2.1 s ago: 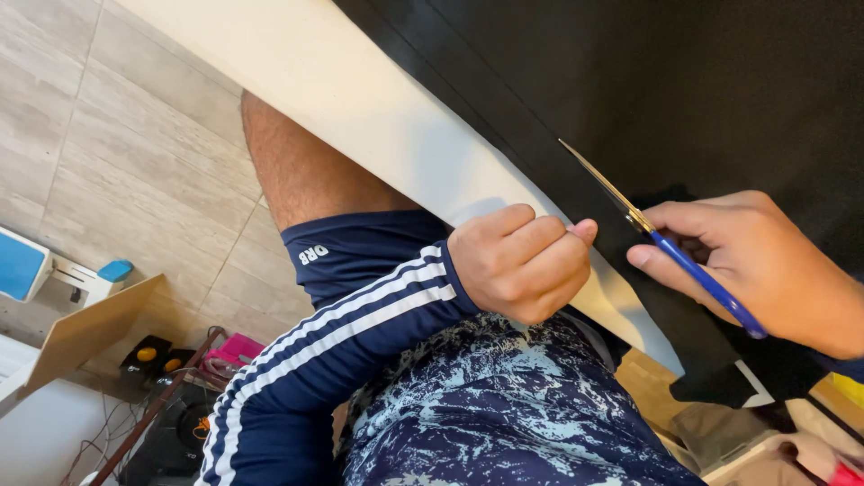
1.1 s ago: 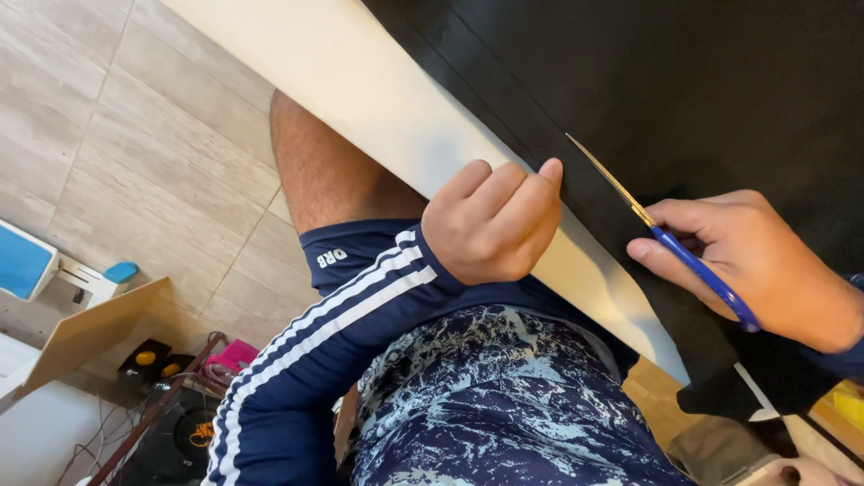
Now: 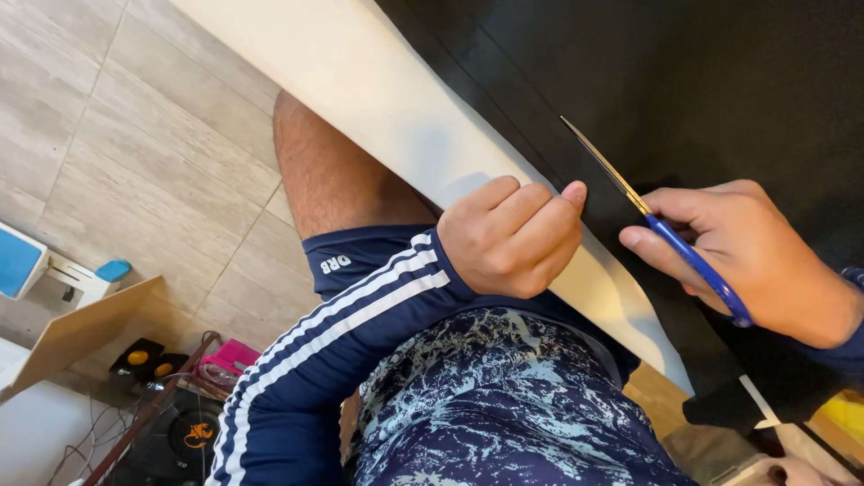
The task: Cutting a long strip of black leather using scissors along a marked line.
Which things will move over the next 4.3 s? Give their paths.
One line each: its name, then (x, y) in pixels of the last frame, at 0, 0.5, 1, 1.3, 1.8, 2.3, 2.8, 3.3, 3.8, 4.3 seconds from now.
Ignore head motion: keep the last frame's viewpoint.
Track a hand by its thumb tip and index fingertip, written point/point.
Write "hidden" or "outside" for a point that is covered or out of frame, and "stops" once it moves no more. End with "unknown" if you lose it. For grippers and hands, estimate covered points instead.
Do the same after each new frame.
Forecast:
blue-handled scissors: (648, 216) (641, 201) (640, 198) (639, 196) (634, 187) (633, 185) (622, 175) (620, 172) (610, 158) (599, 146)
long black leather strip: (613, 236) (611, 237) (611, 232) (596, 214) (592, 217) (589, 211) (588, 213) (586, 216) stops
left hand: (578, 202)/(565, 208) (581, 209)/(573, 202) (584, 195)/(590, 172) (512, 119)/(504, 147) (516, 131)/(505, 165) (514, 139)/(511, 154) (518, 142)/(503, 184) (518, 151)/(512, 171) (522, 160)/(516, 176) (527, 179)/(524, 187)
right hand: (622, 234)/(653, 257) (614, 223)/(623, 236) (614, 217)/(645, 243) (614, 217)/(635, 236) (609, 213)/(648, 239) (608, 206)/(636, 229) (601, 199)/(644, 224) (598, 197)/(622, 220) (586, 185)/(614, 206) (577, 170)/(602, 198)

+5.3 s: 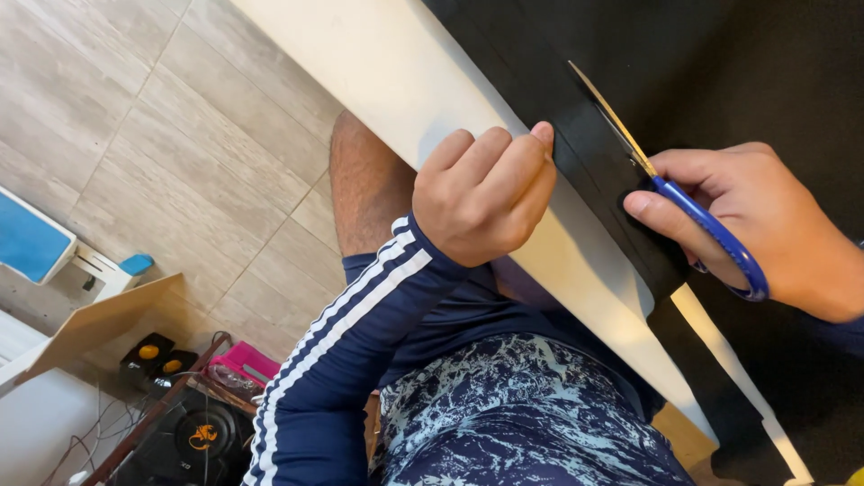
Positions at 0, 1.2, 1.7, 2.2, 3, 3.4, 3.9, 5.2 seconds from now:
blue-handled scissors: (656, 180) (654, 164) (658, 170) (647, 153) (839, 378) outside outside (775, 455)
long black leather strip: (632, 243) (636, 240) (639, 244) (640, 242) (634, 282) (643, 291) (643, 291) (557, 243)
left hand: (542, 127)/(526, 171) (545, 151)/(541, 166) (546, 158)/(541, 176) (551, 164)/(544, 181) (550, 133)/(526, 166) (567, 211)/(575, 175) (660, 453)/(659, 428) (608, 354)/(610, 380)
right hand: (630, 199)/(644, 223) (630, 187)/(662, 220) (630, 191)/(666, 226) (619, 177)/(648, 206) (775, 297)/(772, 317) outside outside outside/(710, 418)

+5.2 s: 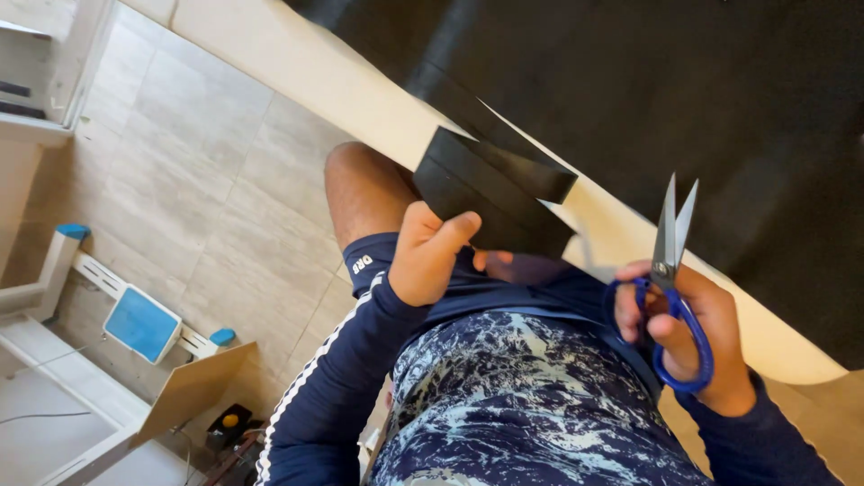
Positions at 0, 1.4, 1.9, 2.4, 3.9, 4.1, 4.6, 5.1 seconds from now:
blue-handled scissors: (664, 279) (592, 295) (584, 291) (586, 291) (592, 295) stops
long black leather strip: (486, 189) (541, 170) (548, 168) (549, 169) (551, 169) (548, 170) (544, 180) (549, 183)
left hand: (480, 214)/(501, 246) (533, 211)/(514, 149) (539, 213)/(521, 156) (541, 217)/(523, 156) (539, 217)/(523, 156) (540, 218)/(522, 157) (537, 216)/(513, 150) (539, 222)/(520, 158)
right hand: (656, 325)/(619, 277) (571, 320)/(553, 286) (565, 313)/(549, 278) (565, 304)/(551, 282) (570, 301)/(568, 298) (568, 304)/(565, 299) (565, 310)/(558, 307) (564, 306)/(560, 297)

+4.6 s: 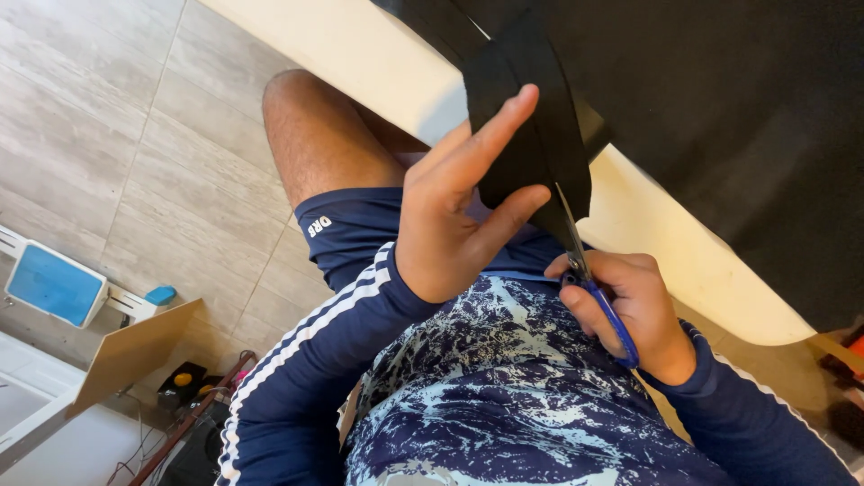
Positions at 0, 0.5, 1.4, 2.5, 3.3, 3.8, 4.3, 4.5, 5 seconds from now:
blue-handled scissors: (582, 274) (585, 272) (584, 274) (592, 272) (598, 273) (599, 274) (598, 273) (591, 274) (597, 270)
long black leather strip: (537, 128) (541, 131) (543, 132) (558, 146) (573, 155) (579, 160) (578, 161) (571, 150) (579, 153)
left hand: (548, 184)/(527, 97) (551, 193)/(536, 108) (544, 180)/(515, 85) (558, 200)/(543, 106) (560, 205)/(547, 121) (566, 211)/(555, 129) (568, 213)/(559, 132) (557, 189)/(554, 106) (563, 199)/(562, 113)
right hand: (563, 288)/(551, 279) (562, 284)/(553, 269) (560, 286)/(553, 277) (563, 274)/(556, 270) (559, 282)/(578, 282) (570, 280)/(583, 297) (579, 274)/(584, 316) (566, 271)/(586, 308) (548, 278)/(560, 280)

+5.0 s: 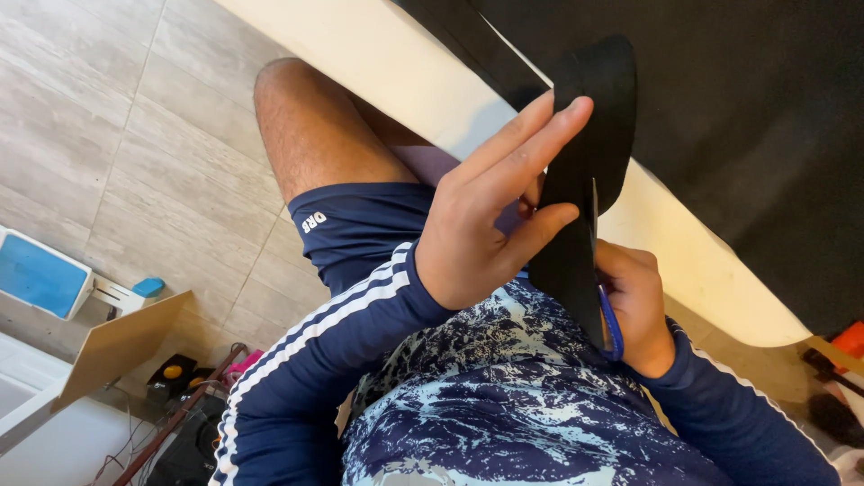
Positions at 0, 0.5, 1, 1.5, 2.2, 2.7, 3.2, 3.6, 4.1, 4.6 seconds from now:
left hand: (569, 202)/(573, 114) (571, 205)/(575, 115) (571, 207)/(581, 116) (562, 176)/(564, 91) (569, 198)/(588, 124) (568, 201)/(588, 128) (563, 187)/(569, 99) (567, 194)/(574, 114) (570, 200)/(576, 118) (559, 184)/(566, 104)
right hand: (550, 280)/(561, 281) (563, 285)/(572, 289) (557, 287)/(580, 293) (558, 284)/(578, 298) (567, 279)/(590, 300) (562, 279)/(590, 304) (558, 283)/(578, 300) (557, 278)/(547, 263) (559, 277)/(582, 300) (554, 281)/(578, 302)

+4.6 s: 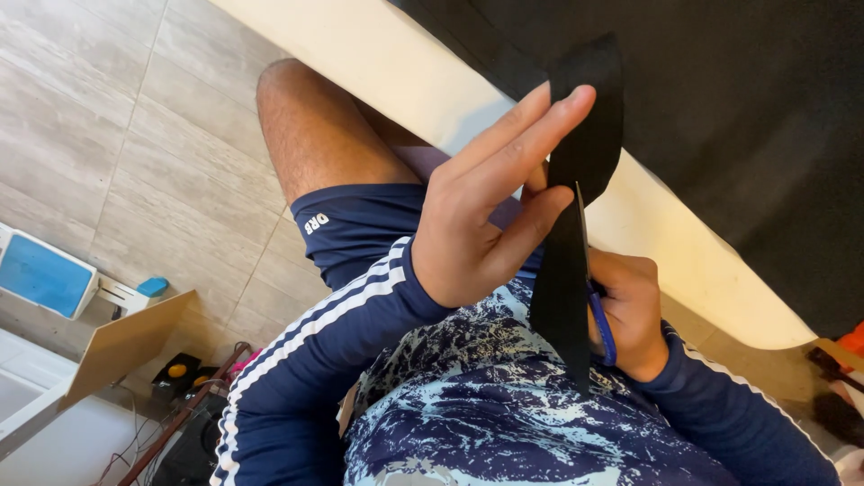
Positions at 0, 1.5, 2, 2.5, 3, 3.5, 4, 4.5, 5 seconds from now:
long black leather strip: (585, 151) (604, 147) (590, 168) (575, 160) (578, 165) (582, 165) (570, 157) (581, 163) (581, 165)
left hand: (562, 188)/(568, 109) (588, 230)/(582, 122) (580, 222)/(595, 126) (550, 216)/(575, 114) (547, 226)/(581, 121) (548, 230)/(585, 121) (568, 203)/(560, 95) (559, 218)/(579, 125) (557, 223)/(578, 131)
right hand: (557, 285)/(581, 305) (571, 271)/(569, 253) (566, 302)/(561, 281) (560, 297)/(553, 280) (559, 293)/(565, 299) (561, 289)/(550, 278) (556, 292)/(551, 280) (555, 290)/(562, 293) (556, 287)/(549, 274)

